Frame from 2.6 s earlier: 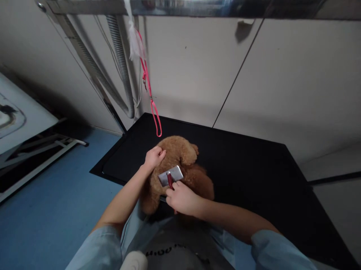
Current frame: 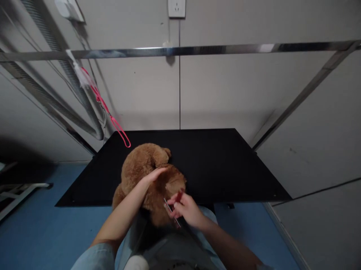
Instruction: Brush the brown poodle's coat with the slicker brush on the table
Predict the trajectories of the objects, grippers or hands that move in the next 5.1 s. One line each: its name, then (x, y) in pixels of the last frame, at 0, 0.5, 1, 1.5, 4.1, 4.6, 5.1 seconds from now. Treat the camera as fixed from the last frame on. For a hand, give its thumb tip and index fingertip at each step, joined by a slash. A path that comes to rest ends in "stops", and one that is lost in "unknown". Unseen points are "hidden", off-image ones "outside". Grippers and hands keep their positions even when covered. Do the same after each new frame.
slicker brush with red handle: (174, 208) (184, 160) (173, 177) (182, 182) (158, 212) (135, 194) (106, 171)
brown poodle: (150, 180) (150, 178) (148, 178) (149, 180) (134, 172) (134, 167) (128, 177)
right hand: (173, 202)/(174, 199) (188, 158)/(190, 160) (182, 163)/(184, 165) (192, 172)/(192, 174) (139, 184)/(139, 178) unknown

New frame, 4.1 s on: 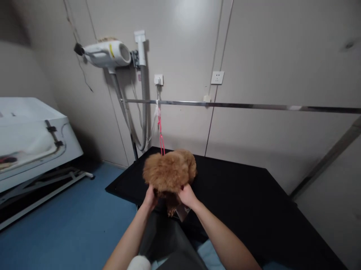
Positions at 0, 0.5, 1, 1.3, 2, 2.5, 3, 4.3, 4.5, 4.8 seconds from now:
slicker brush with red handle: (182, 212) (172, 188) (162, 165) (161, 174) (173, 161) (186, 162) (185, 163) (166, 174) (175, 170) (178, 181)
left hand: (160, 178)/(162, 177) (157, 172)/(162, 173) (156, 182)/(160, 181) (157, 186)/(159, 186) (168, 177)/(169, 175) (164, 202)/(168, 198) (165, 202)/(169, 197) (164, 194)/(167, 194) (171, 196)/(171, 193) (173, 199)/(175, 197)

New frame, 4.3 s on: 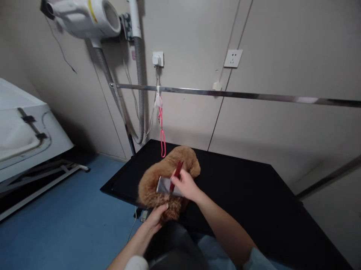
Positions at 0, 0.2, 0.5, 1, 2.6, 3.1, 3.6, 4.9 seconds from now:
slicker brush with red handle: (172, 185) (183, 180) (187, 193) (207, 188) (186, 180) (185, 175) (185, 171) (190, 209)
brown poodle: (168, 180) (170, 183) (174, 183) (180, 188) (171, 180) (168, 179) (166, 185) (178, 186)
left hand: (169, 205)/(171, 201) (177, 207)/(176, 201) (180, 210)/(180, 206) (183, 218)/(183, 212) (158, 203)/(162, 200) (154, 203)/(157, 203) (158, 207)/(161, 207) (181, 222)/(182, 217)
right hand: (181, 168)/(183, 167) (185, 172)/(185, 170) (191, 181)/(192, 179) (203, 187)/(204, 184) (197, 174)/(196, 174) unknown

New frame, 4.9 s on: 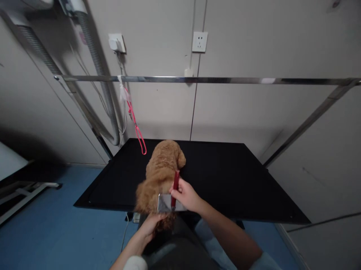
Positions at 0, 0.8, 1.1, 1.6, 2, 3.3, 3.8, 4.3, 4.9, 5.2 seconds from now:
slicker brush with red handle: (173, 200) (176, 201) (176, 195) (178, 193) (193, 167) (194, 186) (194, 160) (170, 185) (174, 187) (175, 185)
brown poodle: (162, 180) (163, 180) (164, 180) (165, 179) (166, 180) (169, 179) (167, 177) (162, 177) (162, 180) (161, 180)
left hand: (168, 213)/(170, 208) (170, 215)/(172, 211) (169, 215)/(172, 213) (167, 208)/(169, 207) (177, 207)/(178, 202) (182, 208)/(182, 200) (176, 204)/(176, 197) (177, 206)/(176, 201) (176, 212)/(176, 207) (173, 213)/(174, 206)
right hand: (177, 181)/(178, 179) (180, 189)/(180, 185) (181, 187)/(181, 184) (182, 175)/(184, 173) (191, 169)/(193, 166) (197, 176)/(198, 174) (192, 161)/(194, 160) (172, 172)/(175, 171) (177, 175)/(178, 173) (178, 176)/(179, 174)

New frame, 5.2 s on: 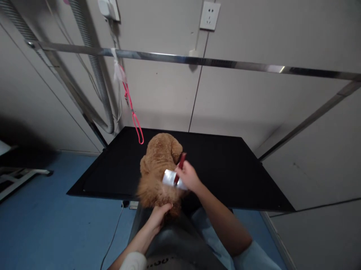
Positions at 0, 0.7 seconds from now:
slicker brush with red handle: (176, 178) (170, 192)
left hand: (173, 205)/(173, 198) (166, 209)/(168, 202)
right hand: (179, 169)/(180, 167) (174, 179)/(175, 176)

